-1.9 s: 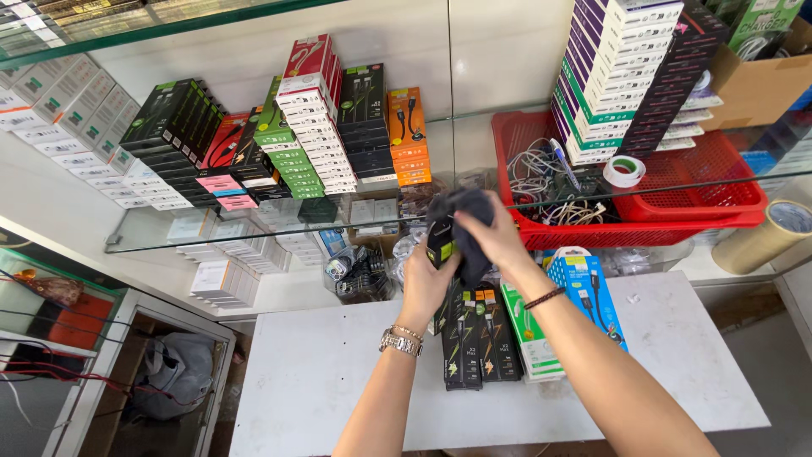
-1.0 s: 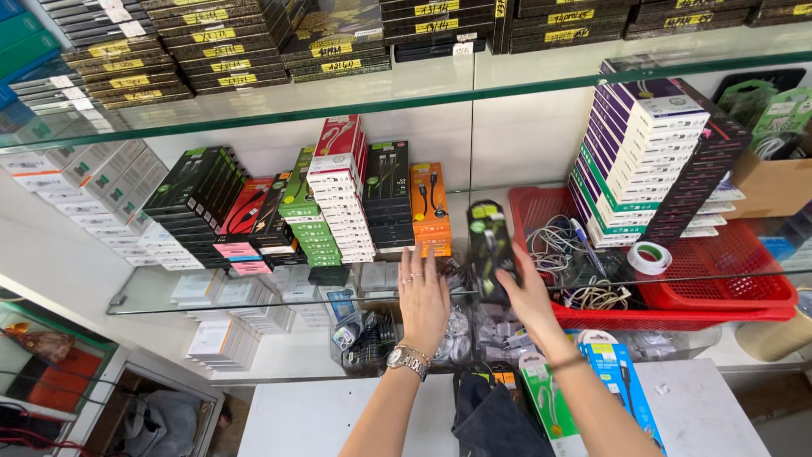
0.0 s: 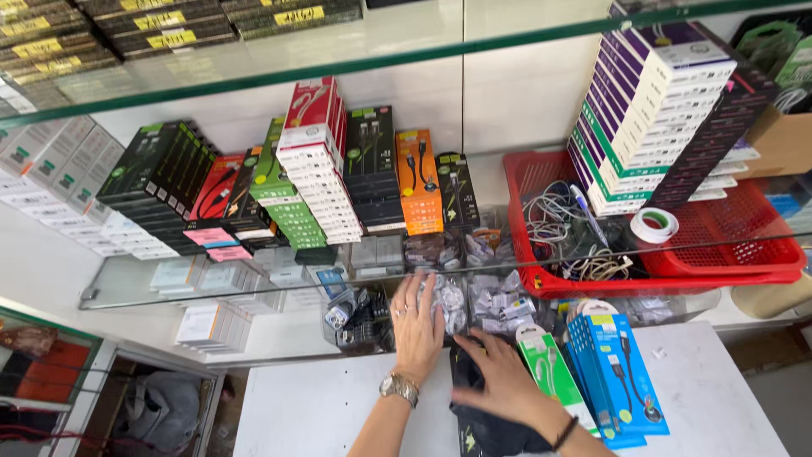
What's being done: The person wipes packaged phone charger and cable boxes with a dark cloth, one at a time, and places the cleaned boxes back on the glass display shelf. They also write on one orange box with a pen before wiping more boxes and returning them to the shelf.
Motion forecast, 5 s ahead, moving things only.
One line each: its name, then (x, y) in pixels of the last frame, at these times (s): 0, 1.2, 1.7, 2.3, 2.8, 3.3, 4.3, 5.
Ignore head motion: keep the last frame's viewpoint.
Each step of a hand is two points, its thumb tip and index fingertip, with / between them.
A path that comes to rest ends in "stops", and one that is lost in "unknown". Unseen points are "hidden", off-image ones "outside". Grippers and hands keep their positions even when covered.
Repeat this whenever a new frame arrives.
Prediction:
dark cloth: (488, 409) (453, 379) (465, 319) (450, 345) (484, 383) (484, 383) (555, 352) (469, 369)
black and green cable box: (467, 434) (439, 363) (443, 339) (406, 317) (466, 271) (455, 190) stops
black and green cable box: hidden hidden (478, 436) (478, 436) hidden hidden (471, 397) (437, 347)
left hand: (438, 308)/(430, 275) (443, 342)/(439, 334) (450, 332)/(438, 322) (405, 283)/(405, 280) (436, 243)/(408, 224) (435, 242)/(430, 195) (471, 357)/(444, 356) (449, 325)/(447, 325)
right hand: (457, 386)/(460, 335) (450, 384)/(465, 355) (453, 298)/(446, 286) (455, 395)/(454, 356) (492, 296)/(494, 263) (464, 229)/(470, 199) (571, 353)/(566, 328) (464, 376)/(475, 344)

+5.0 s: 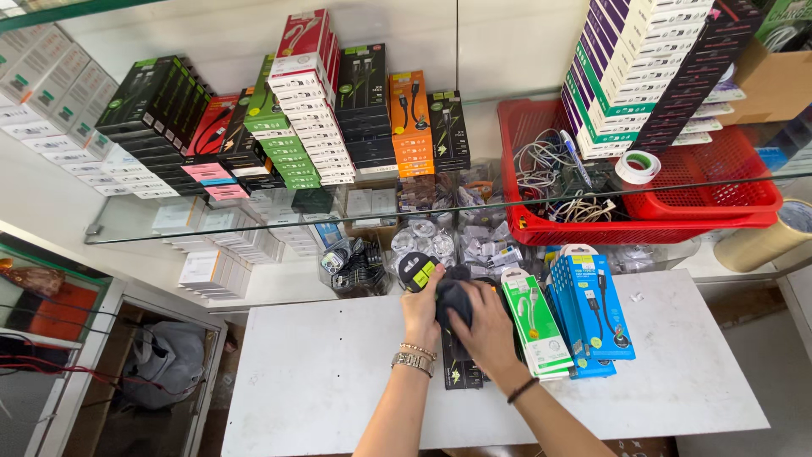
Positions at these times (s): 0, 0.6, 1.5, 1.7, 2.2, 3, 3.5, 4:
dark cloth: (454, 302) (476, 273) (425, 353) (411, 342) (411, 342) (415, 353) (522, 298) (477, 328)
black and green cable box: (426, 287) (419, 256) (382, 278) (414, 265) (453, 134) (448, 118) stops
black and green cable box: (461, 366) (461, 366) (461, 366) (461, 366) (461, 366) (461, 366) (463, 346) (440, 314)
left hand: (439, 269)/(437, 271) (434, 263)/(414, 254) (383, 236)/(367, 241) (414, 223)/(401, 215) (430, 180)/(425, 134) (385, 274)/(387, 265) (471, 311)/(437, 310) (438, 288)/(435, 284)
right hand: (450, 311)/(462, 283) (471, 270)/(476, 247) (422, 315)/(432, 295) (436, 286)/(440, 252) (459, 170)/(468, 143) (399, 357)/(390, 333) (538, 281)/(542, 260) (475, 319)/(491, 285)

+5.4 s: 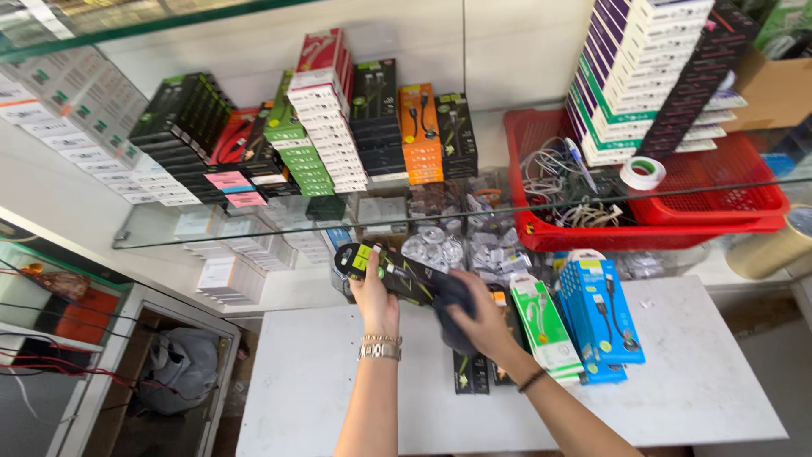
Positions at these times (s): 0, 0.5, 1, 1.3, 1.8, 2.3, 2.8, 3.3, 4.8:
dark cloth: (454, 311) (425, 355) (424, 338) (424, 338) (427, 360) (494, 292) (515, 313) (482, 280) (442, 354)
black and green cable box: (396, 274) (368, 288) (478, 159) (456, 131) (455, 120) stops
black and green cable box: (471, 368) (471, 368) (471, 368) (471, 368) (471, 368) (469, 354) (455, 341) (442, 313) (425, 259)
left hand: (376, 255)/(374, 252) (344, 260)/(339, 254) (440, 172)/(431, 136) (437, 185)/(435, 146) (406, 243)/(407, 228) (467, 325)/(439, 320) (463, 318)/(450, 307) (444, 282)/(444, 280) (416, 220)/(411, 213)
right hand: (448, 296)/(454, 261) (424, 319)/(437, 300) (499, 172)/(506, 151) (460, 164)/(471, 140) (412, 355)/(411, 312) (510, 292)/(517, 267) (525, 305)/(536, 278) (487, 267)/(499, 253) (460, 296)/(462, 262)

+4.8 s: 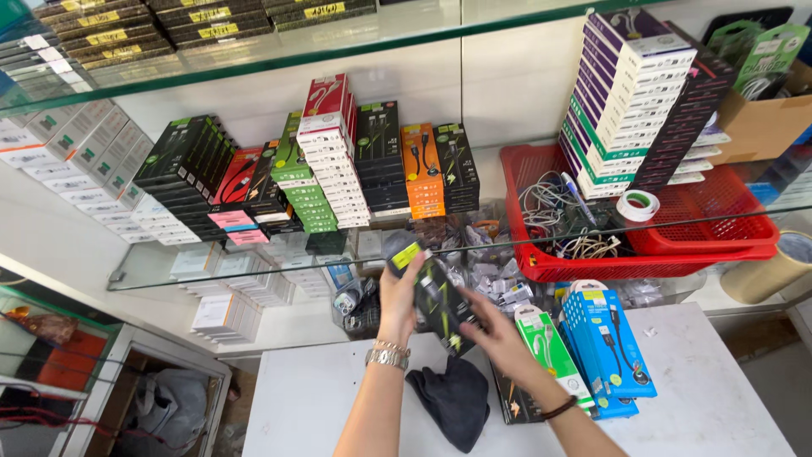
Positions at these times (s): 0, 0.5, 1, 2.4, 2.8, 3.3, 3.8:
dark cloth: (453, 400) (453, 400) (453, 400) (508, 341) (488, 335) (448, 308) (446, 372)
black and green cable box: (431, 294) (457, 160) (455, 150) stops
black and orange cable box: (514, 396) (514, 396) (514, 396) (440, 324) (442, 321) (429, 297) (394, 298)
left hand: (420, 254)/(414, 247) (442, 218)/(437, 181) (425, 253)/(418, 224) (427, 295)/(431, 298) (440, 308)/(439, 303) (432, 304)/(424, 275) (381, 272)/(380, 266)
right hand: (466, 330)/(466, 295) (467, 194)/(473, 167) (446, 321)/(447, 318) (518, 320)/(514, 297) (486, 304)/(493, 288) (448, 287)/(453, 257) (451, 346)/(448, 334)

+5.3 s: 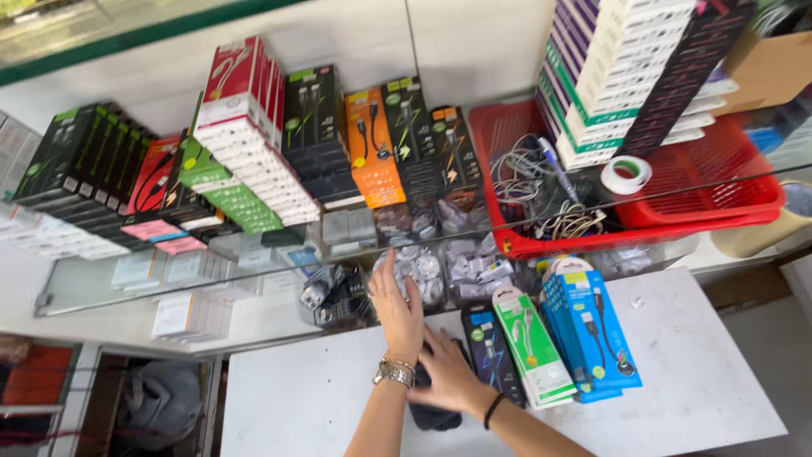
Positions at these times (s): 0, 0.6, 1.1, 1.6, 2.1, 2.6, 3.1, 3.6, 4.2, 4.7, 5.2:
dark cloth: (435, 396) (522, 297) (529, 331) (410, 377) (397, 347) (401, 396) (401, 396) (401, 396) (401, 396) (401, 370) (421, 315)
black and blue cable box: (491, 353) (494, 359) (445, 356) (386, 343) (385, 340) (382, 337) (459, 154) (455, 142) stops
black and red cable box: hidden hidden (483, 359) (483, 359) (483, 359) (483, 359) (483, 359) (483, 359) (419, 358) (335, 367) (395, 344)
left hand: (409, 277)/(389, 249) (498, 336)/(462, 329) (445, 322)/(435, 320) (390, 323)/(392, 315) (417, 340)/(405, 314) (379, 289)/(362, 273) (452, 247)/(431, 221) (441, 312)/(442, 314) (414, 309)/(414, 311) (325, 329)/(330, 329) (406, 300)/(405, 298)
right hand: (414, 383)/(412, 339) (528, 276)/(535, 261) (535, 304)/(537, 285) (414, 349)/(423, 319) (406, 311)/(414, 284) (430, 327)/(430, 308) (478, 176)/(493, 141) (487, 295)/(481, 295) (466, 330)/(462, 309) (433, 349)/(443, 330) (444, 275)/(446, 260)

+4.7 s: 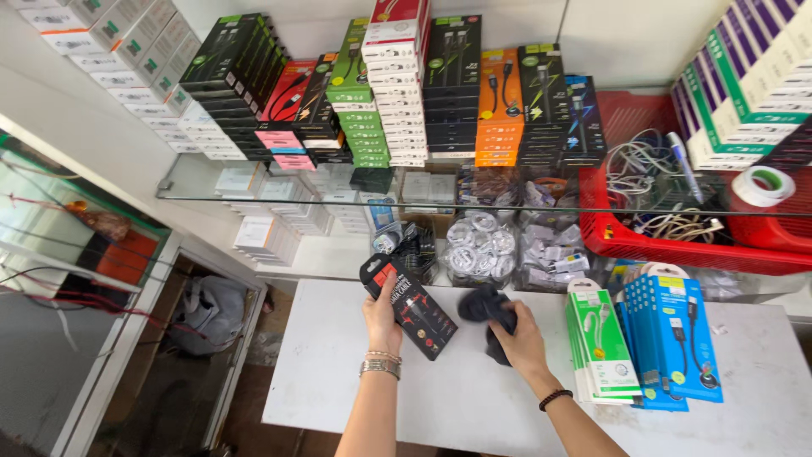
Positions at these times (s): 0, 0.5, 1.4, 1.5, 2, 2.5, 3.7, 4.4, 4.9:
dark cloth: (488, 317) (540, 262) (530, 344) (530, 344) (530, 344) (530, 344) (530, 344) (530, 344) (518, 335)
black and blue cable box: (581, 117) (581, 117) (581, 117) (581, 117) (559, 115) (565, 112) (561, 120) (572, 112) (572, 112)
black and red cable box: (410, 306) (478, 296) (499, 265) (536, 251) (650, 189) (624, 117) (585, 156) hidden hidden
green and white cable box: (601, 340) (601, 340) (601, 340) (601, 340) (601, 340) (601, 340) (601, 340) (581, 330) (476, 339)
left hand: (392, 276)/(395, 278) (480, 266)/(478, 265) (493, 225)/(490, 219) (527, 214)/(526, 207) (539, 141)/(544, 148) (535, 149)/(537, 158) (528, 159)/(534, 164) (569, 303)/(539, 296) (456, 296)/(464, 294)
right hand: (489, 322)/(501, 307) (528, 249)/(531, 236) (523, 301)/(520, 286) (553, 282)/(558, 257) (644, 218)/(661, 189) (573, 180)/(591, 135) (575, 149)/(580, 130) (576, 326)/(592, 301) (480, 373)/(484, 327)

